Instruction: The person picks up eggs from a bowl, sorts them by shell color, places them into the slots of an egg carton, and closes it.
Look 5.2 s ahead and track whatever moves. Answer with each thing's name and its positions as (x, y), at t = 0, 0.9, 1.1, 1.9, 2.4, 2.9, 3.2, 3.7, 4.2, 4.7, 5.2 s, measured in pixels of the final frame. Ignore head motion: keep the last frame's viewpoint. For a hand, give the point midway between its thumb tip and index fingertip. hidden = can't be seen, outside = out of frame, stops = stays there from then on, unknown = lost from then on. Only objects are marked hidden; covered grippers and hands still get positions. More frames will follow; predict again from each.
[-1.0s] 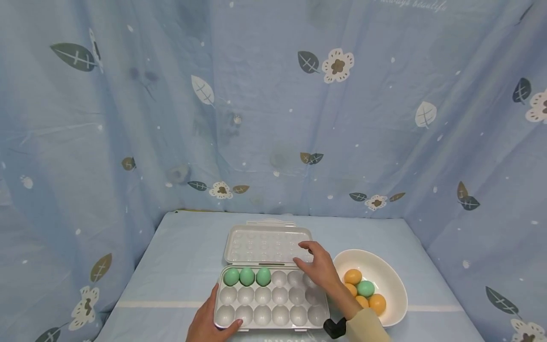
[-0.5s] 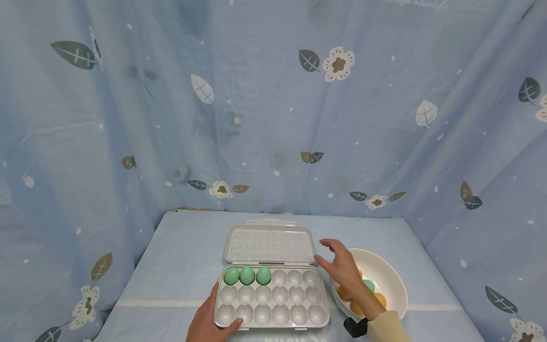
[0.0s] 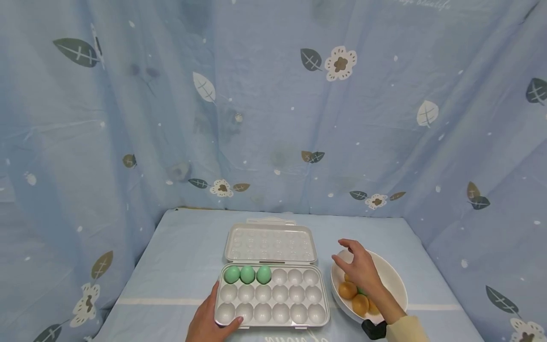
green egg: (362, 291) (362, 291) (362, 291) (364, 287) (363, 289) (362, 289) (363, 288) (362, 279) (357, 268) (338, 259) (320, 255)
right hand: (334, 250) (360, 268) (361, 273) (359, 285) (356, 289) (353, 290) (354, 289) (354, 278) (349, 265) (331, 258) (313, 255)

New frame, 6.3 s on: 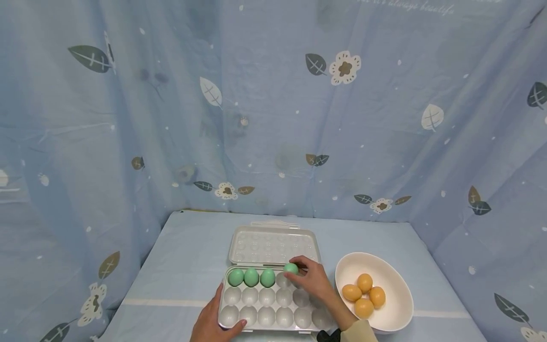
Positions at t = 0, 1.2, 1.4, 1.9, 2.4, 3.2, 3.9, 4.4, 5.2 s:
green egg: (291, 270) (283, 280) stops
right hand: (284, 269) (280, 274) (282, 271) (293, 263) (307, 257) (333, 259) (355, 266) (360, 269) (362, 278)

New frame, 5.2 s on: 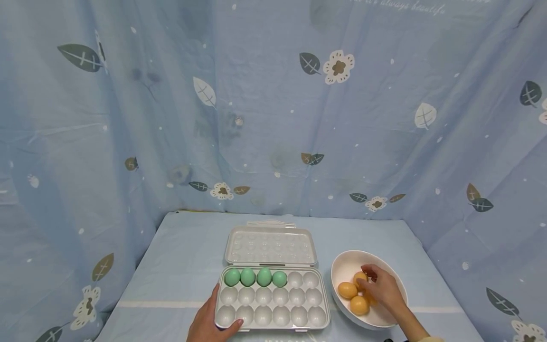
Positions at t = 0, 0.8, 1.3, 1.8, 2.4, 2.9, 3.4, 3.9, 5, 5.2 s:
orange-brown egg: (360, 280) (360, 278) (362, 274) (357, 262) (339, 255) (319, 256) (306, 257) (291, 261) (249, 278) (242, 280)
right hand: (358, 275) (356, 276) (357, 273) (352, 259) (334, 252) (313, 254) (300, 256) (284, 260) (242, 279) (234, 281)

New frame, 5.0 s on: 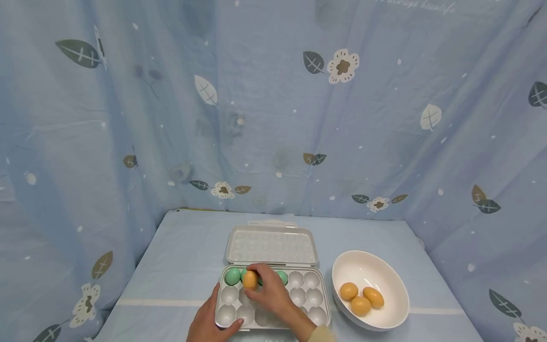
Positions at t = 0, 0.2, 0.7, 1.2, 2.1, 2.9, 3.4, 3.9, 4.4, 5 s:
orange-brown egg: (250, 279) (243, 282) (231, 292) stops
right hand: (243, 280) (235, 282) (223, 293) (223, 297) (232, 287) (259, 274) (278, 267) (296, 262) (314, 262) (334, 268)

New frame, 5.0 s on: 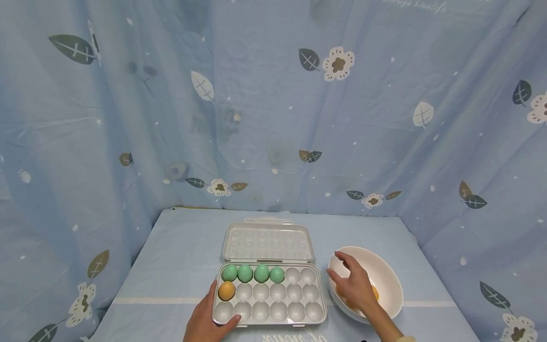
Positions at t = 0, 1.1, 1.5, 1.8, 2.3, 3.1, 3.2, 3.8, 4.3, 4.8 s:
orange-brown egg: (341, 290) (342, 287) (341, 288) (341, 282) (340, 270) (317, 260) (314, 260) (294, 266) (276, 272) (258, 279)
right hand: (330, 263) (334, 286) (334, 288) (334, 283) (333, 269) (311, 260) (308, 260) (289, 266) (270, 271) (252, 279)

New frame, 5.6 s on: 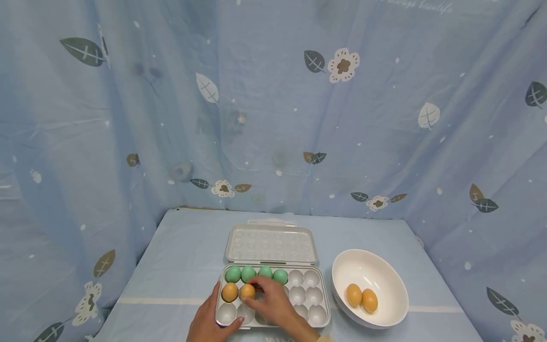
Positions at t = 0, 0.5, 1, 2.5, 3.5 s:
right hand: (242, 292) (241, 292) (252, 281) (305, 267) (337, 269)

